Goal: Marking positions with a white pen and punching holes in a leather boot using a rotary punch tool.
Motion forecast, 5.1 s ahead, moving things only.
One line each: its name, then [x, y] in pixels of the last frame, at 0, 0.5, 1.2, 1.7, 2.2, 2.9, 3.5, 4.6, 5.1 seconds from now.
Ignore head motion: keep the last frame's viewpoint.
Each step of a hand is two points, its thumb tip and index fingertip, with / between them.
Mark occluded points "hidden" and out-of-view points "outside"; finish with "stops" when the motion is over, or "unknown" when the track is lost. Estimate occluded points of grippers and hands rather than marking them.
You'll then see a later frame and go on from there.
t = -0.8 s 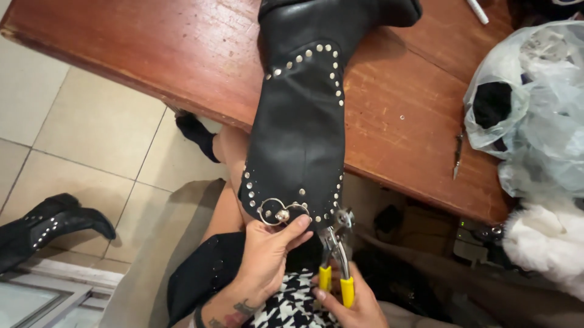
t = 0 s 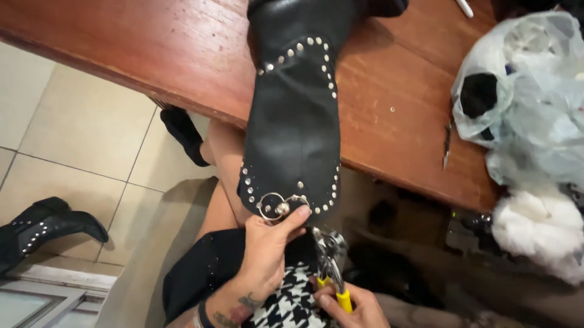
yellow-handled rotary punch pliers: [332, 267] [337, 249] [339, 255] [335, 251] [341, 252] [336, 253] [339, 251] [349, 225] [342, 235]
left hand: [305, 214]/[303, 209] [307, 214]/[306, 209] [309, 217]/[307, 212] [311, 214]/[311, 211] [317, 218]/[319, 217] [313, 222]/[315, 220] [317, 222]/[319, 220] [284, 182]/[287, 166] [272, 180]/[293, 173]
right hand: [324, 300]/[320, 297] [327, 292]/[337, 280] [339, 289]/[340, 277] [332, 286]/[335, 276] [336, 285]/[330, 276] [329, 279]/[326, 270] [323, 279]/[336, 261] [343, 250]/[343, 244] [335, 257]/[330, 244]

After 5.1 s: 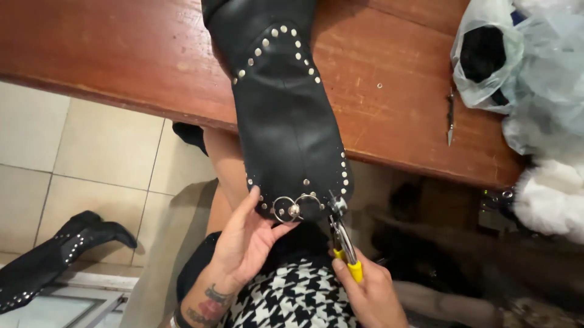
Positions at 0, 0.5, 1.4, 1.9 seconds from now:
black studded leather boot: [281, 93] [294, 99] [360, 65] outside
yellow-handled rotary punch pliers: [343, 239] [348, 244] [399, 212] outside
left hand: [256, 189]/[281, 179] [294, 213]/[304, 203] [305, 148]/[303, 134] outside
right hand: [335, 262]/[332, 248] [337, 265]/[338, 246] [385, 230]/[398, 205] outside/[578, 39]

